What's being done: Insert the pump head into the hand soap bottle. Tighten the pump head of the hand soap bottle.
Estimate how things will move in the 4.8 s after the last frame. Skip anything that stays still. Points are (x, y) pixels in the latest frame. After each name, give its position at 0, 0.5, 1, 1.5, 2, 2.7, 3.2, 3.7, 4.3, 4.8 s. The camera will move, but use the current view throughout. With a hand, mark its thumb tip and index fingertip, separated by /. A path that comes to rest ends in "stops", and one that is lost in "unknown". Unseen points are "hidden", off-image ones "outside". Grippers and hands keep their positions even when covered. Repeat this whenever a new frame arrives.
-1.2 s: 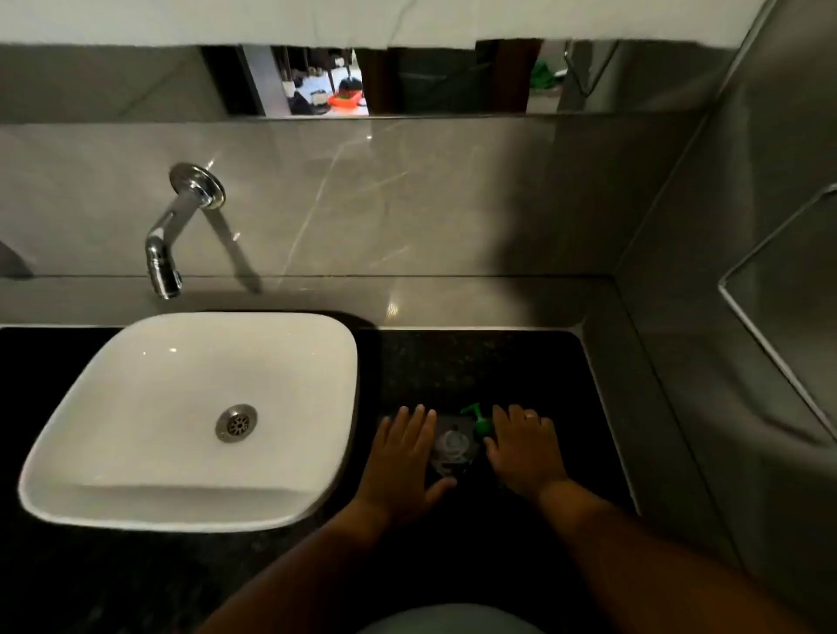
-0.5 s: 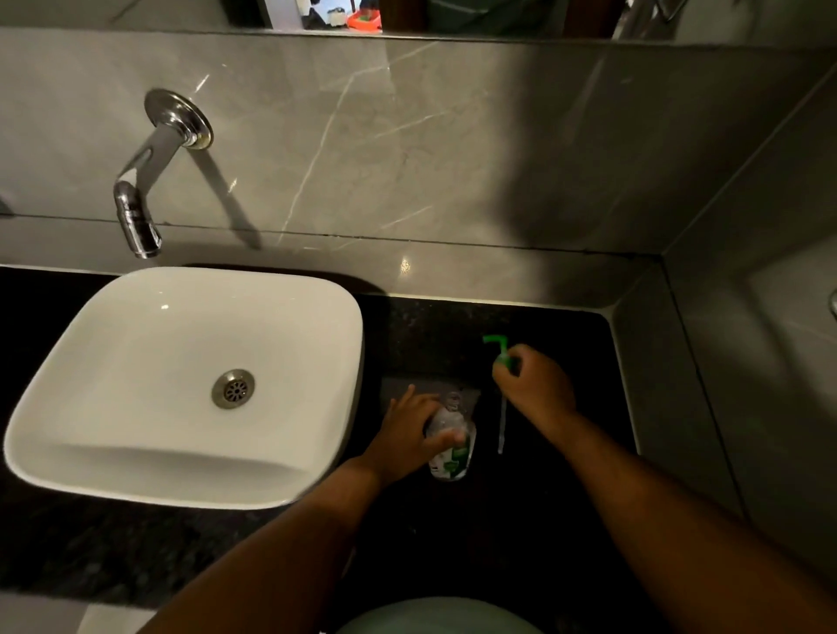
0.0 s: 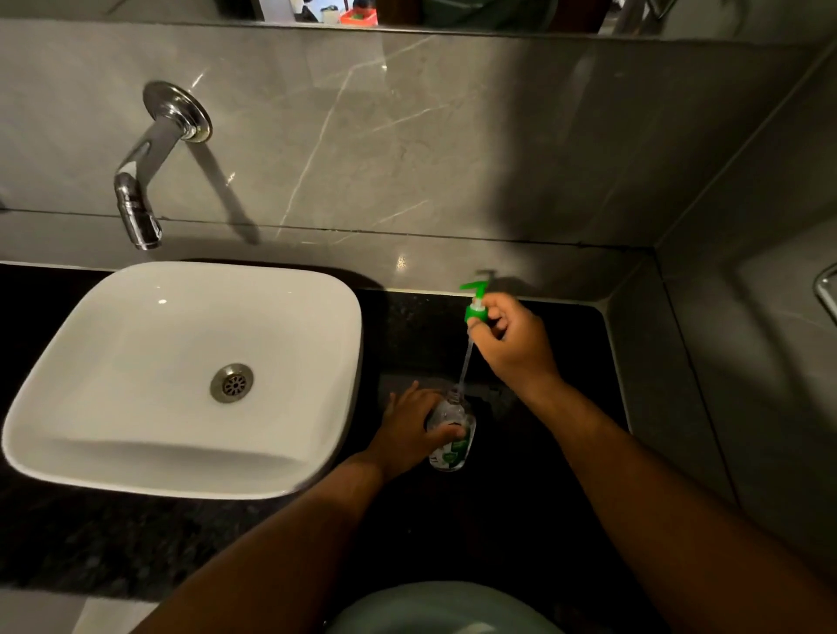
green pump head with dip tube: (476, 311) (462, 387) (465, 388) (455, 387) (447, 389) (457, 393) (455, 395) (441, 392) (467, 399) (464, 409)
right hand: (471, 321)/(473, 306) (450, 403)/(465, 394) (444, 405)/(472, 364) (445, 402)/(469, 355) (454, 404)/(460, 360) (446, 409)/(465, 360) (455, 409)/(460, 367) (439, 412)/(444, 379) (453, 415)/(455, 378) (460, 422)/(469, 401)

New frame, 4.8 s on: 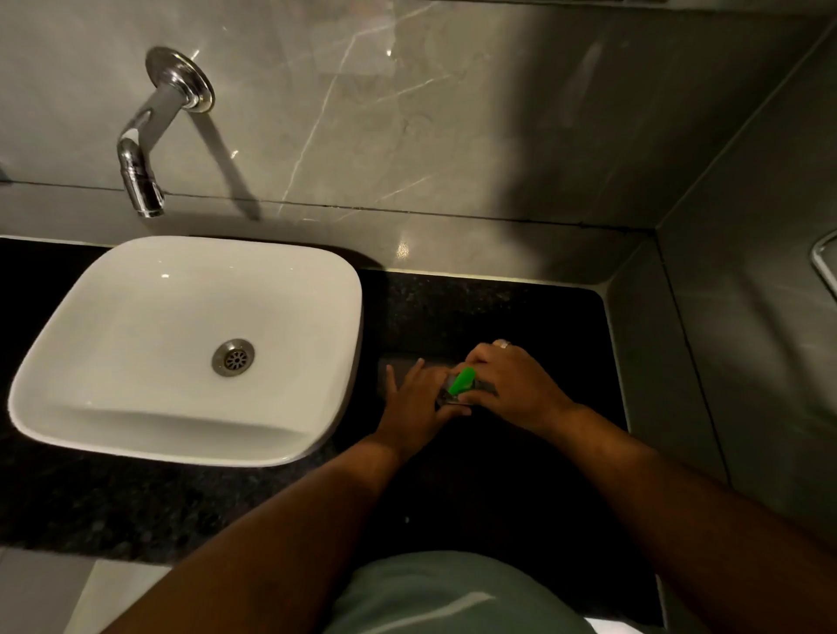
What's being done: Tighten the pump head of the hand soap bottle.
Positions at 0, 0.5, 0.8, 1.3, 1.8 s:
right hand: (457, 394)/(466, 375) (457, 408)/(478, 347) (445, 400)/(469, 365) (442, 390)/(466, 378) (471, 384)/(478, 345)

